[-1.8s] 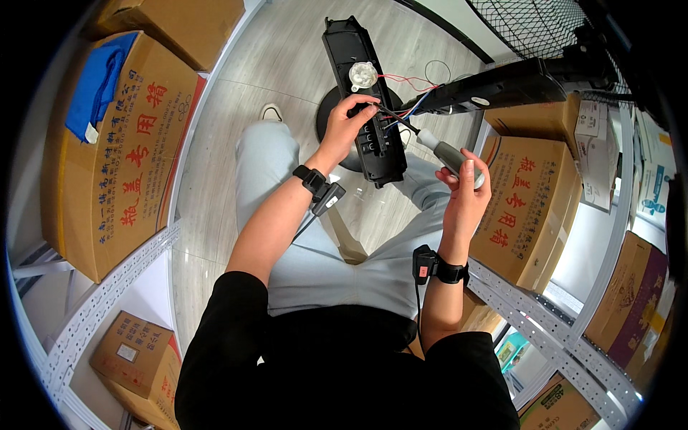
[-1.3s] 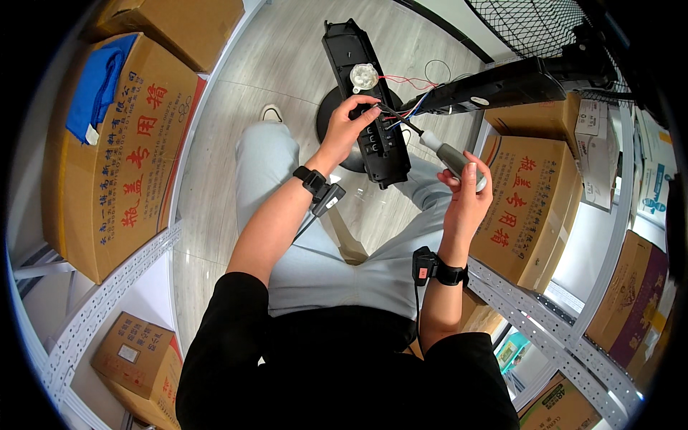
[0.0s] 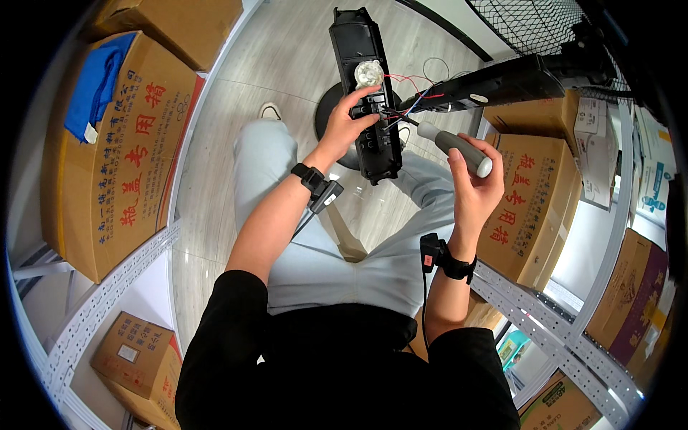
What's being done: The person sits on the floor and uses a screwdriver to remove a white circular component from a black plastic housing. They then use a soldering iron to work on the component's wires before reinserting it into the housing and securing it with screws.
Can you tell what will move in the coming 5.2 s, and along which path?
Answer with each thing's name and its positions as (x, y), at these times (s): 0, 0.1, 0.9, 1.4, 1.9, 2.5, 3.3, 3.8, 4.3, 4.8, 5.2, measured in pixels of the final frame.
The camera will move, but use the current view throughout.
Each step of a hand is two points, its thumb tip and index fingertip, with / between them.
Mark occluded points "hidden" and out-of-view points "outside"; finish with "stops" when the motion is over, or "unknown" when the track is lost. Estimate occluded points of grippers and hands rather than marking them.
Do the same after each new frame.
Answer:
gray-handled screwdriver: (437, 135) (432, 129) (421, 122) (417, 118) (418, 118) (420, 116) (419, 110) (416, 110) (413, 110) (409, 106) (415, 109)
right hand: (451, 151)/(467, 140) (445, 144)/(462, 133) (430, 133)/(450, 122) (427, 124)/(451, 110) (430, 125)/(457, 108) (436, 117)/(459, 99) (432, 115)/(451, 99) (429, 109)/(451, 93) (418, 114)/(444, 90) (413, 115)/(429, 95) (422, 115)/(447, 96)

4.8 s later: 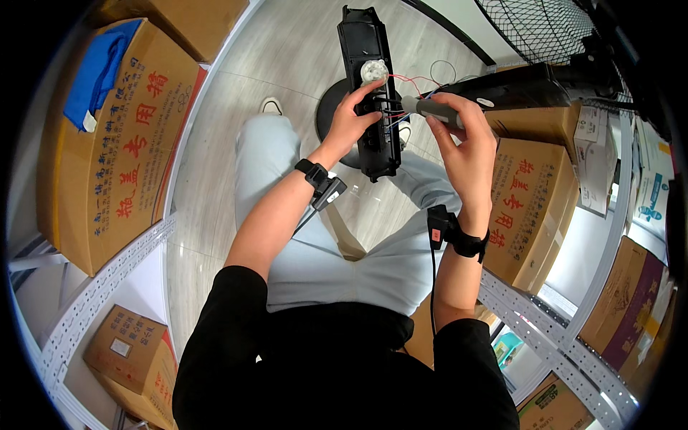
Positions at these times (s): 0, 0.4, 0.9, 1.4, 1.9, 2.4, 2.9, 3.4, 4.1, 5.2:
left hand: (379, 116)/(380, 82) (379, 116)/(381, 82) (379, 117)/(381, 82) (379, 117)/(381, 83) (380, 117)/(381, 83) (379, 116)/(380, 83) (378, 118)/(378, 84) (379, 118)/(374, 77) (381, 117)/(368, 81) (380, 107)/(366, 72)
right hand: (423, 115)/(440, 97) (431, 116)/(456, 99) (434, 111)/(449, 99) (433, 115)/(455, 100) (434, 115)/(453, 97) (436, 115)/(452, 97) (432, 108)/(452, 98) (429, 106)/(452, 99) (439, 113)/(458, 99) (441, 129)/(461, 118)

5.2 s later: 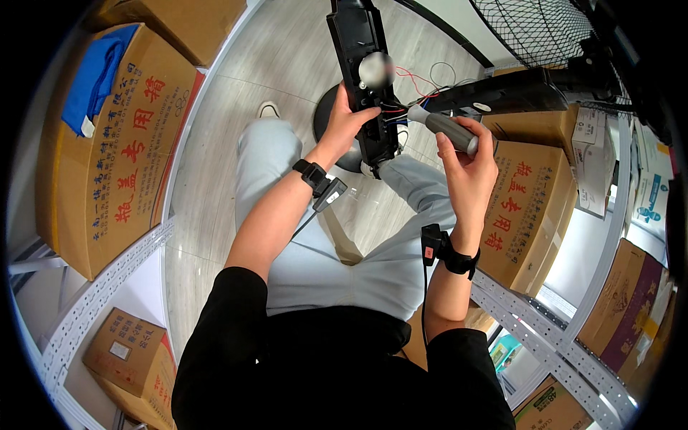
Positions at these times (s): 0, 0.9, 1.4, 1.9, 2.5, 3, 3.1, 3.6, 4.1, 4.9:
gray-handled screwdriver: (427, 119) (422, 118) (422, 117) (421, 116) (421, 117) (422, 114) (421, 114) (422, 114) (438, 112) (443, 96)
right hand: (441, 133)/(460, 122) (438, 136)/(457, 124) (437, 135)/(458, 122) (435, 135)/(456, 120) (434, 136)/(456, 121) (437, 133)/(457, 116) (437, 132)/(457, 117) (438, 126)/(461, 120) (455, 127)/(479, 119) (457, 113)/(478, 106)

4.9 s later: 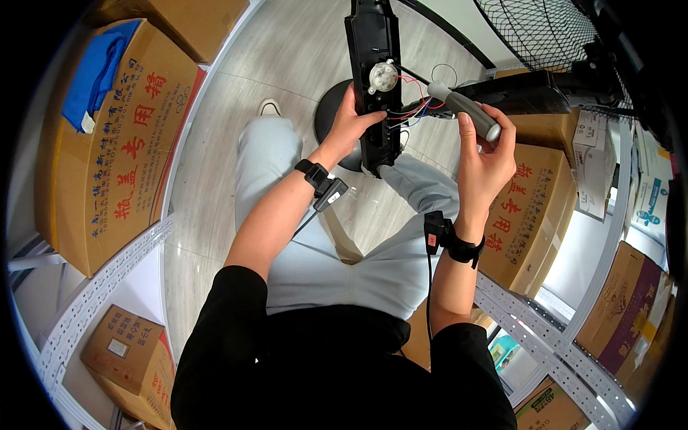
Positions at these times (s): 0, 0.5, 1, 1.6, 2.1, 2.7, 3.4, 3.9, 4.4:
gray-handled screwdriver: (448, 97) (453, 95) (456, 97) (432, 126) (429, 125) (426, 127) (424, 124) (438, 83) (451, 106)
left hand: (385, 116)/(373, 80) (386, 116)/(376, 82) (384, 115)/(372, 80) (382, 112)/(371, 83) (383, 113)/(372, 82) (381, 112)/(371, 83) (382, 114)/(372, 84) (386, 116)/(375, 83) (382, 112)/(351, 66)
right hand: (462, 114)/(482, 108) (466, 109)/(486, 105) (469, 111)/(491, 105) (446, 142)/(467, 133) (442, 140)/(463, 132) (438, 145)/(457, 135) (445, 150)/(450, 135) (450, 111)/(467, 101) (464, 134)/(482, 123)

